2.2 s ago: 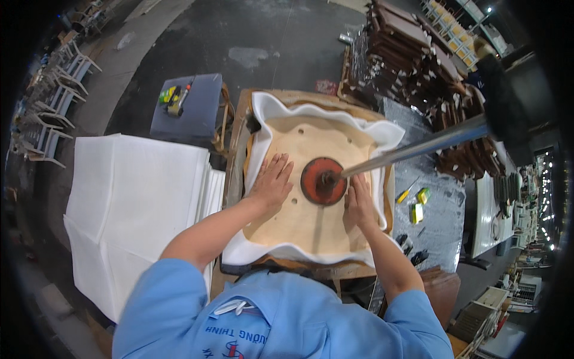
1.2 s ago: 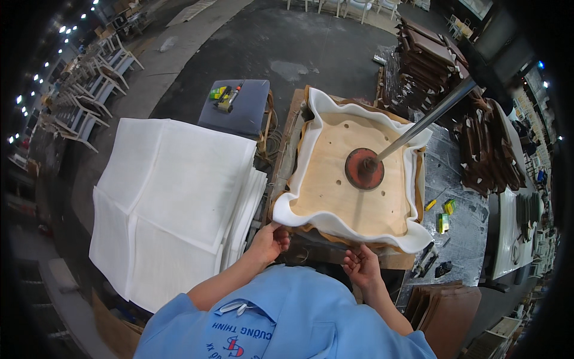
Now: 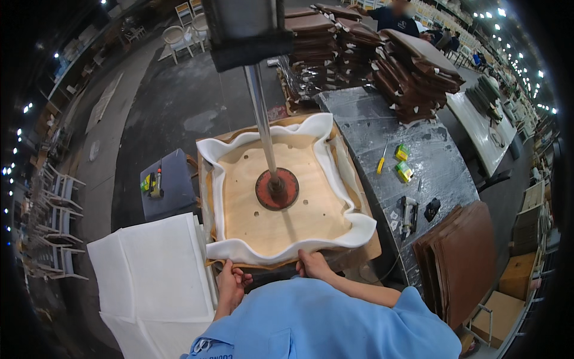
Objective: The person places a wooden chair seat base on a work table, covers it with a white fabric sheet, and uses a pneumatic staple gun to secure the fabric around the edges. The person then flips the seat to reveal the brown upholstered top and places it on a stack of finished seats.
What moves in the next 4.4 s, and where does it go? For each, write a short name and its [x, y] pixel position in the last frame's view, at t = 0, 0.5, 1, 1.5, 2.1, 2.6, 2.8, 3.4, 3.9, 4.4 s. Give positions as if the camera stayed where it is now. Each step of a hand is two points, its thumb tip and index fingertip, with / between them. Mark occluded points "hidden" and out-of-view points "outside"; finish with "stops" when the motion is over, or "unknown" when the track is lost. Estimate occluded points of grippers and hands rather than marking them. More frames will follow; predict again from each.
wooden chair seat with white padding and brown cover: [278, 196] [274, 195] [273, 198] [280, 195] [277, 192] [279, 193] [280, 192] [300, 191] [294, 181] [292, 182]
pneumatic staple gun: [408, 216] [408, 216] [408, 216] [408, 216] [408, 216] [408, 216] [408, 216] [408, 216] [404, 211] [409, 205]
left hand: [225, 257]/[238, 269] [227, 264]/[236, 271] [231, 262]/[245, 270] [274, 258]/[290, 265] [293, 248]/[307, 266] [244, 267]/[260, 278] [247, 259]/[262, 271] [328, 268]/[326, 254] [333, 243]/[330, 236] [343, 259]/[335, 266]
right hand: [297, 247]/[297, 267] [305, 248]/[299, 266] [349, 228]/[337, 241] [344, 227]/[335, 249] [335, 233]/[338, 251] [355, 229]/[347, 240] [355, 218]/[351, 232] [388, 216]/[385, 222] [398, 217]/[406, 215] [400, 208]/[406, 207]

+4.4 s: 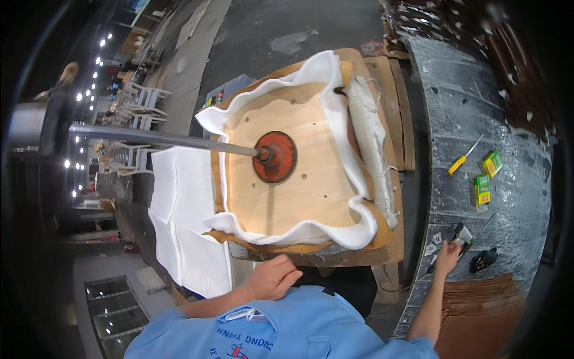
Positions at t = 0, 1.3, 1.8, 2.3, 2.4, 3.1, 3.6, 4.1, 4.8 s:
pneumatic staple gun: [457, 241] [456, 251] [456, 242] [402, 290] [372, 287] [357, 226] [354, 227] [353, 225] [350, 229]
left hand: [301, 272]/[291, 271] [314, 258]/[313, 242] [318, 238]/[313, 233] [333, 220]/[326, 218] [336, 217]/[330, 214] [348, 209]/[344, 205] [339, 217]/[336, 213] [338, 216]/[335, 214] [319, 188]/[320, 189]
right hand: [445, 238]/[452, 240] [455, 249]/[459, 253] [452, 240]/[462, 244] [387, 290]/[404, 281] [359, 288]/[375, 275] [346, 233]/[355, 227] [342, 234]/[351, 231] [343, 228]/[351, 227] [336, 239]/[347, 229]

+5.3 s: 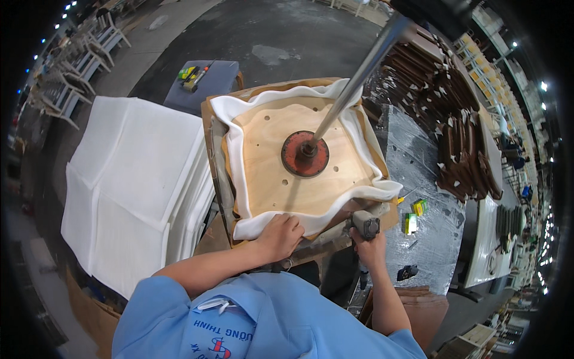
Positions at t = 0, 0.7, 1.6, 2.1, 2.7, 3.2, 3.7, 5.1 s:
pneumatic staple gun: [364, 228] [349, 246] [327, 236] [321, 235] [357, 236] [355, 227] [353, 224] [347, 225]
left hand: [300, 243]/[298, 233] [304, 228]/[298, 225] [303, 227]/[297, 226] [300, 225]/[296, 224] [330, 223]/[325, 209] [333, 219]/[328, 217] [332, 223]/[328, 218] [321, 224]/[316, 219]
right hand: [351, 232]/[357, 223] [334, 250]/[341, 245] [311, 241]/[317, 241] [306, 237]/[314, 234] [345, 236]/[348, 234] [343, 229]/[347, 228] [340, 226]/[345, 219] [334, 231]/[339, 225]

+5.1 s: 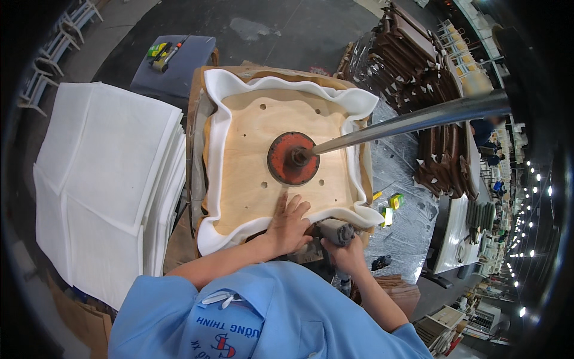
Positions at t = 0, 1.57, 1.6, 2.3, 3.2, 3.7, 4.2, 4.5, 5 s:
pneumatic staple gun: [335, 235] [337, 236] [337, 235] [336, 235] [333, 236] [330, 239] [326, 245] [329, 246] [326, 239]
left hand: [308, 232]/[303, 226] [312, 231]/[309, 226] [310, 232]/[308, 226] [302, 225]/[303, 218] [304, 228]/[302, 226] [304, 228]/[303, 226] [304, 226]/[303, 224] [280, 207]/[284, 203] [244, 210]/[244, 204]
right hand: [322, 242]/[327, 234] [324, 241]/[328, 230] [325, 241]/[329, 230] [322, 243]/[327, 229] [319, 244]/[323, 234] [315, 246]/[319, 232] [311, 249]/[315, 240] [313, 251]/[318, 245] [311, 244]/[317, 233]

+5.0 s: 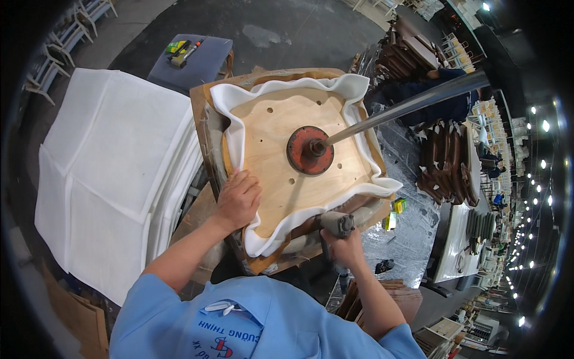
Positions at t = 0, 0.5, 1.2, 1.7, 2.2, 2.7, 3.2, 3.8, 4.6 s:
pneumatic staple gun: [336, 228] [350, 267] [328, 264] [364, 206] [348, 185] stops
left hand: [259, 195]/[260, 189] [272, 224]/[278, 214] [297, 236]/[300, 226] [287, 245]/[280, 245] [268, 238]/[269, 244] [294, 221]/[310, 238] [291, 226]/[297, 238] [296, 225]/[305, 240] [309, 227]/[314, 247]
right hand: [322, 231]/[327, 222] [335, 270]/[349, 254] [317, 265]/[334, 251] [363, 217]/[376, 184] [329, 208]/[330, 190] [317, 233]/[317, 229] [310, 238]/[317, 230] [330, 243]/[337, 236] [330, 242]/[332, 233]

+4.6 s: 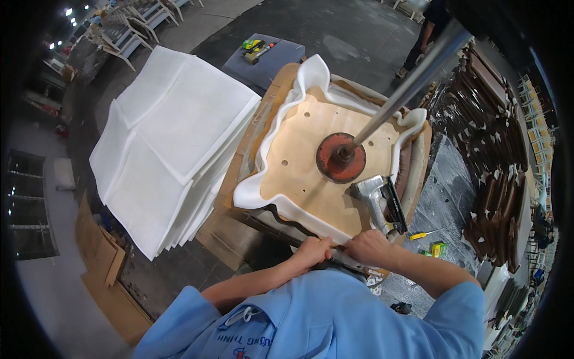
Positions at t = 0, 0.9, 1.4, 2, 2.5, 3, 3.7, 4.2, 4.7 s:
pneumatic staple gun: [379, 202] [379, 202] [369, 202] [401, 227] [344, 269] [348, 251] [351, 250] [348, 261] [357, 257]
left hand: [326, 232]/[324, 254] [269, 190]/[265, 209] [309, 247]/[313, 237] [324, 239]/[320, 231] [329, 236]/[324, 231] [333, 236]/[331, 230] [338, 233]/[334, 231] [333, 215]/[333, 209] [300, 226]/[301, 217]
right hand: [342, 254]/[349, 247] [270, 217]/[281, 217] [351, 214]/[369, 206] [388, 227]/[412, 213] [335, 263]/[349, 252] [339, 244]/[342, 248] [341, 242]/[344, 245] [332, 254]/[356, 242] [343, 252]/[364, 241]

